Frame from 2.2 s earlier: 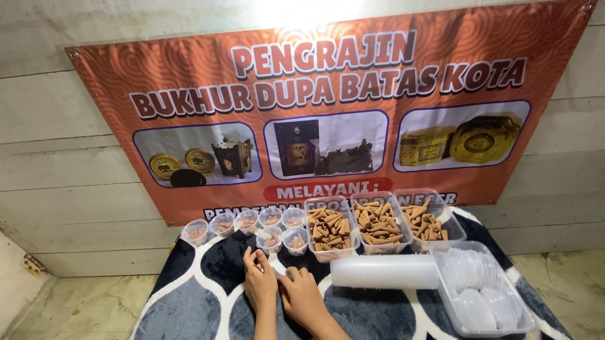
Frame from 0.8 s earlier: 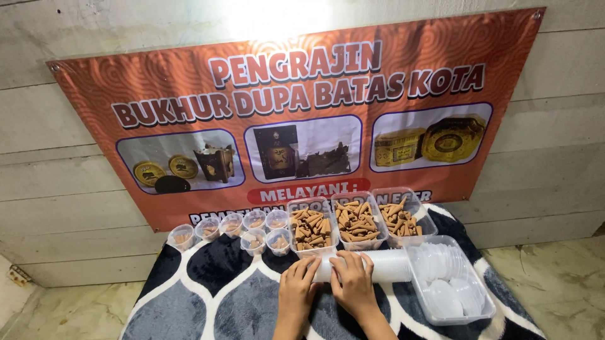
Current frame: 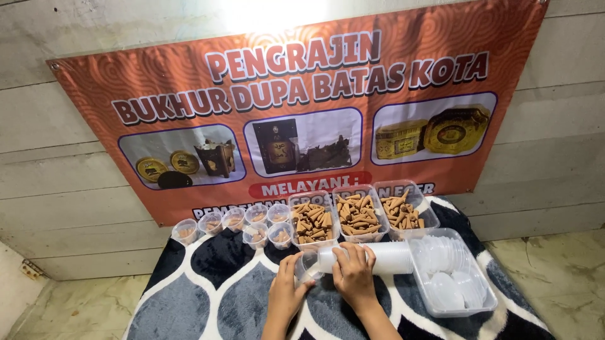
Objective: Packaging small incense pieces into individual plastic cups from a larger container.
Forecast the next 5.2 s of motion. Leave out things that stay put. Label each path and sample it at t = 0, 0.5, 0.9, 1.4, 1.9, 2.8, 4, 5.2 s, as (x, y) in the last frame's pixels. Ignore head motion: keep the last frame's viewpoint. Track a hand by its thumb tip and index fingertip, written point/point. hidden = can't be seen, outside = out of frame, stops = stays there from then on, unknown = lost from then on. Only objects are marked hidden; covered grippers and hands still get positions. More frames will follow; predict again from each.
left hand: (315, 281)/(303, 253) (307, 288)/(291, 261) (309, 287)/(292, 260) (308, 287)/(293, 261) (307, 286)/(291, 260) (306, 284)/(290, 257) (298, 278)/(294, 254) (307, 276)/(294, 254)
right hand: (336, 262)/(333, 251) (339, 262)/(333, 254) (337, 261)/(333, 253) (305, 234)/(306, 229) (304, 235)/(306, 229) (302, 234)/(308, 234) (299, 280)/(301, 270) (297, 233)/(298, 224)

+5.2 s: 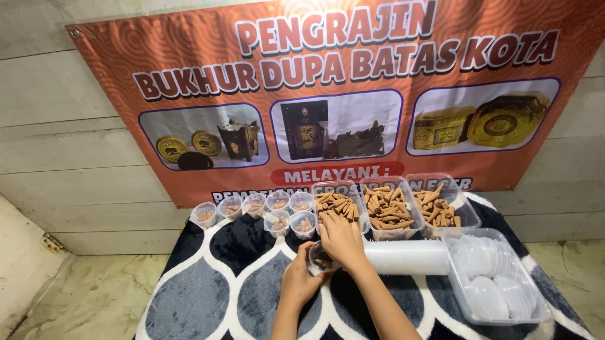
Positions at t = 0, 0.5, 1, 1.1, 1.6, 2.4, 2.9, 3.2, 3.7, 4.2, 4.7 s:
brown incense cone: hidden hidden (330, 219) (324, 235) (317, 251) (324, 258) stops
right hand: (320, 224)/(320, 214) (311, 229)/(321, 215) (331, 217)/(338, 236) (323, 229)/(333, 249) (317, 249)/(335, 260) (330, 220)/(340, 236) (324, 227)/(325, 227) (323, 235)/(322, 227) (321, 236)/(320, 223) (320, 234)/(321, 230) (332, 215)/(325, 221)

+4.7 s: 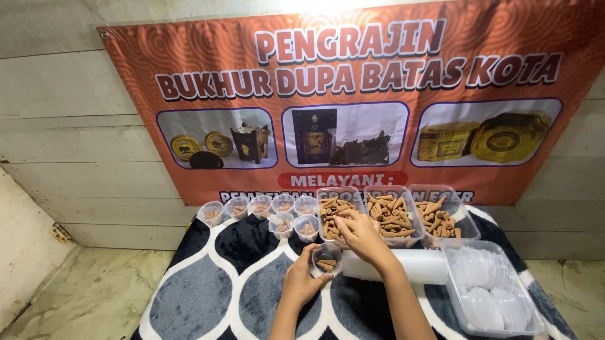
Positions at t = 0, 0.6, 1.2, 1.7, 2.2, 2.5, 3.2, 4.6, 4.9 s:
brown incense cone: (331, 217) (323, 254) (327, 256) (326, 256) (327, 256) (326, 255) (326, 256) hidden hidden
brown incense cone: hidden hidden hidden hidden hidden hidden (330, 233) (327, 256) hidden
right hand: (337, 220)/(330, 226) (322, 252)/(336, 266) (337, 230)/(348, 245) (337, 227)/(344, 234) (336, 231)/(341, 236) (334, 230)/(343, 244) (329, 232)/(351, 247) (341, 226)/(343, 239) (336, 231)/(339, 239)

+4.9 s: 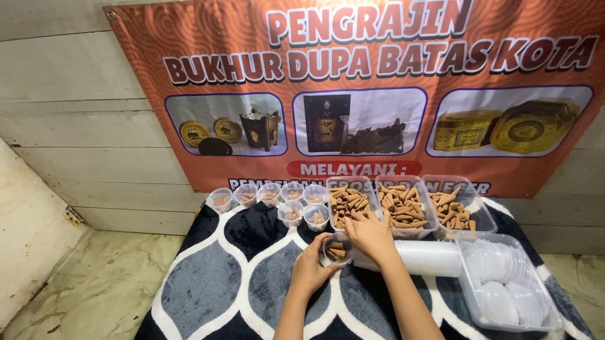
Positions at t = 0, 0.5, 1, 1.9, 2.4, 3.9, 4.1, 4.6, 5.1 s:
small clear plastic cup: (337, 250) (336, 250) (337, 251) (334, 250) (335, 248) (369, 263) (370, 262) (355, 268) (359, 266)
round clear plastic lid: hidden hidden hidden hidden hidden (371, 257) (371, 257) (355, 262) (360, 261)
brown incense cone: hidden hidden (341, 215) (334, 245) hidden hidden hidden hidden hidden
left hand: (341, 266)/(332, 237) (341, 265)/(331, 236) (342, 263)/(332, 237) (341, 265)/(330, 237) (342, 263)/(328, 227) (369, 277)/(363, 246) (372, 280)/(366, 254) (345, 251)/(336, 238) (354, 254)/(353, 249)
right hand: (345, 222)/(347, 229) (345, 218)/(349, 221) (343, 211)/(353, 235) (339, 229)/(343, 240) (478, 246)/(483, 254) (388, 254)/(386, 246) (390, 254)/(385, 246) (365, 256)/(361, 254) (363, 255)/(363, 248)

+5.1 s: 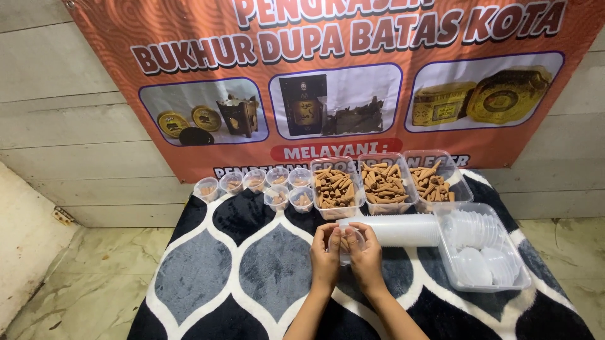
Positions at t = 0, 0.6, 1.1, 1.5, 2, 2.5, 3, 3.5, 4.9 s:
right hand: (348, 232)/(348, 226) (346, 230)/(342, 228) (369, 227)/(360, 218) (350, 232)/(356, 227) (349, 233)/(348, 226) (362, 228)/(357, 220) (345, 236)/(347, 223) (346, 234)/(349, 224) (342, 235)/(344, 222)

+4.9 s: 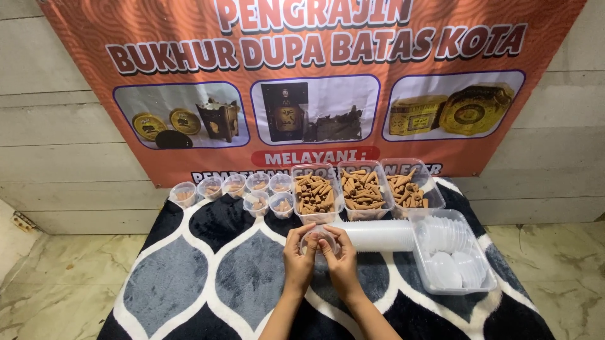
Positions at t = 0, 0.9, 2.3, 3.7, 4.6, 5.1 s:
small clear plastic cup: (320, 245) (320, 245) (317, 243) (335, 241) (325, 240) (315, 250)
round clear plastic lid: (320, 240) (320, 239) (317, 239) (335, 237) (325, 237) (315, 247)
right hand: (320, 241)/(322, 228) (322, 240)/(325, 226) (327, 238)/(329, 234) (342, 231)/(346, 229) (324, 239)/(331, 225) (317, 245)/(325, 232)

